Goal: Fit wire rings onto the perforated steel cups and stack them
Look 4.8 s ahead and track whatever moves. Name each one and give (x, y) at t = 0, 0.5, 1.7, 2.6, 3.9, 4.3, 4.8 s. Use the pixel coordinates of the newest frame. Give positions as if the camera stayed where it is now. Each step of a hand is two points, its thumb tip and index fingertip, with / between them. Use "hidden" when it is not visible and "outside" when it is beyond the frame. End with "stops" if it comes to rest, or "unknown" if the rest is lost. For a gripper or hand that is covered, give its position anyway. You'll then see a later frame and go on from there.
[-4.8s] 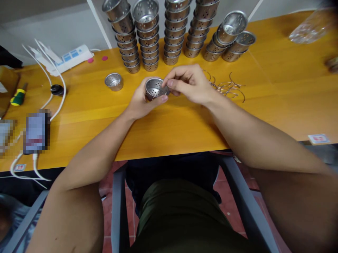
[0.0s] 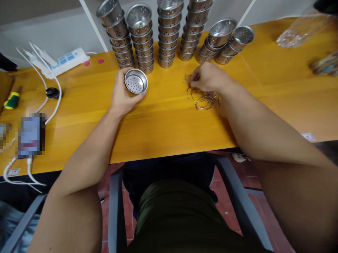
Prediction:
perforated steel cup: (136, 83) (136, 84) (146, 93) (144, 96) (141, 93) (142, 92) (147, 95)
thin wire ring: (188, 79) (186, 74) (159, 83) (160, 91) (165, 88) (162, 83) (158, 85)
left hand: (148, 94)/(132, 71) (149, 95)/(134, 71) (158, 106)/(150, 84) (159, 108)/(151, 90) (157, 101)/(146, 84) (157, 100)/(146, 82) (159, 108)/(151, 83)
right hand: (193, 82)/(192, 84) (190, 76)/(185, 71) (146, 86)/(152, 85) (151, 106)/(156, 96) (160, 100)/(165, 89) (153, 86)/(156, 83) (152, 91)/(154, 84)

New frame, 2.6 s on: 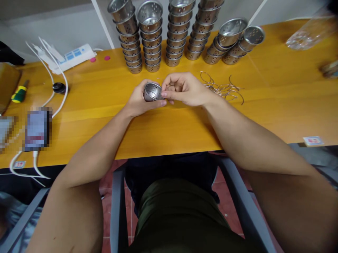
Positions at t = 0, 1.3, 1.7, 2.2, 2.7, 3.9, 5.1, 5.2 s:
thin wire ring: (168, 88) (171, 86) (169, 81) (164, 83) (156, 92) (155, 92) (154, 86) (153, 85)
left hand: (164, 106)/(157, 87) (163, 99)/(152, 81) (163, 98)/(152, 80) (164, 106)/(157, 81) (167, 103)/(156, 86) (164, 104)/(158, 84) (163, 100)/(154, 76) (162, 100)/(152, 73)
right hand: (159, 102)/(163, 93) (166, 99)/(171, 87) (160, 83)/(162, 81) (158, 88)/(160, 82) (154, 88)/(159, 91) (155, 101)/(162, 94) (156, 96)/(160, 84) (157, 96)/(158, 86)

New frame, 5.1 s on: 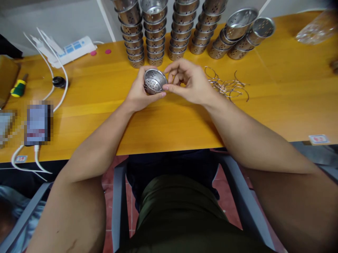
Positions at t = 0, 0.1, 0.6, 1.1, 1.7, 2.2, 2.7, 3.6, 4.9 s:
perforated steel cup: (155, 82) (154, 81) (154, 81) (155, 81) (154, 82) (154, 84) (156, 87) (159, 93) (161, 83)
thin wire ring: (157, 80) (156, 80) (156, 79) (157, 80) (156, 81) (156, 83) (157, 87) (157, 95) hidden
left hand: (166, 96)/(156, 70) (165, 95)/(155, 68) (164, 96)/(155, 67) (164, 96)/(155, 67) (164, 96)/(155, 70) (164, 100)/(157, 72) (163, 104)/(157, 80) (166, 108)/(161, 87) (170, 100)/(159, 68)
right hand: (159, 91)/(163, 78) (160, 91)/(161, 80) (161, 95)/(156, 84) (160, 90)/(156, 91) (162, 92)/(158, 82) (163, 95)/(156, 91) (164, 97)/(161, 95) (158, 97)/(151, 90) (155, 106)/(153, 72)

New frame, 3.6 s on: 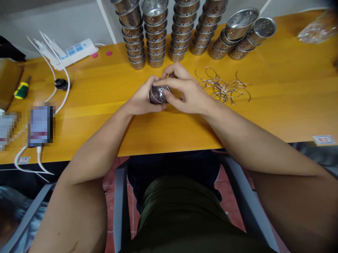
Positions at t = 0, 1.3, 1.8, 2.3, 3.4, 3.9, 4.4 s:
perforated steel cup: (160, 94) (162, 85) (216, 51) (268, 19) hidden hidden (277, 14)
perforated steel cup: hidden hidden hidden hidden outside outside (210, 4)
perforated steel cup: hidden hidden hidden hidden (214, 6) (214, 3) (200, 16)
left hand: (166, 109)/(161, 88) (171, 101)/(160, 69) (160, 93)/(151, 66) (160, 94)/(154, 71) (156, 94)/(151, 72) (155, 93)/(151, 72) (162, 96)/(154, 66)
right hand: (158, 98)/(151, 91) (156, 107)/(153, 73) unknown

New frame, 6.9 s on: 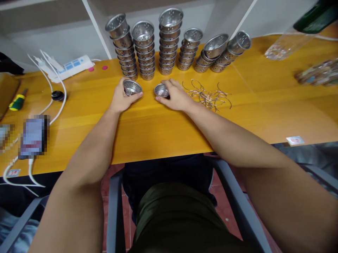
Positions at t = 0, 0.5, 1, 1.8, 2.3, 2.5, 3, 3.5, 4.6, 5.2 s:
perforated steel cup: (132, 88) (133, 86) (127, 81) (136, 83) (140, 85) (140, 85) (140, 85) (144, 88) (152, 93) (153, 93)
thin wire ring: hidden hidden hidden hidden hidden hidden (174, 81) (166, 84) (164, 85) (163, 87)
left hand: (143, 96)/(132, 82) (145, 96)/(133, 80) (138, 87)/(123, 75) (146, 94)/(131, 74) (149, 97)/(136, 75) (149, 98)/(135, 75) (149, 96)/(135, 73) (153, 101)/(141, 77) (160, 107)/(150, 82) (163, 108)/(152, 83)
right hand: (155, 100)/(157, 84) (152, 99)/(156, 83) (156, 100)/(160, 74) (186, 88)/(188, 90) (189, 101)/(191, 97) (186, 102)/(189, 98) (180, 83)/(174, 83) (152, 83)/(158, 74) (152, 88)/(154, 85) (151, 91)/(153, 87)

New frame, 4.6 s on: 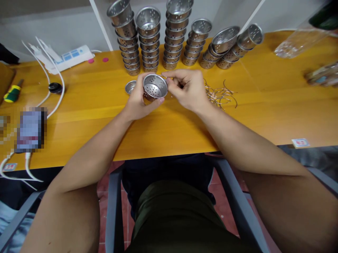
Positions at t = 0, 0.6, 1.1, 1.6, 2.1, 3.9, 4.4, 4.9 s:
perforated steel cup: (155, 88) (156, 88) (156, 89) (152, 89) (152, 88) (220, 69) (220, 71) (222, 66)
perforated steel cup: (131, 88) (131, 88) (131, 88) (131, 88) (131, 88) (131, 88) (132, 85) (141, 81)
thin wire ring: (168, 80) (166, 82) (166, 82) (155, 90) (155, 93) hidden hidden hidden
left hand: (163, 103)/(153, 76) (166, 104)/(155, 77) (166, 109)/(154, 78) (162, 104)/(153, 78) (162, 104)/(154, 78) (145, 90)/(131, 66) (141, 96)/(127, 79) (149, 96)/(138, 72)
right hand: (156, 83)/(157, 80) (154, 86)/(156, 81) (156, 87)/(156, 80) (155, 96)/(161, 92) (156, 102)/(161, 94) (201, 73)/(211, 66) (216, 68)/(227, 65) (186, 80)/(203, 78)

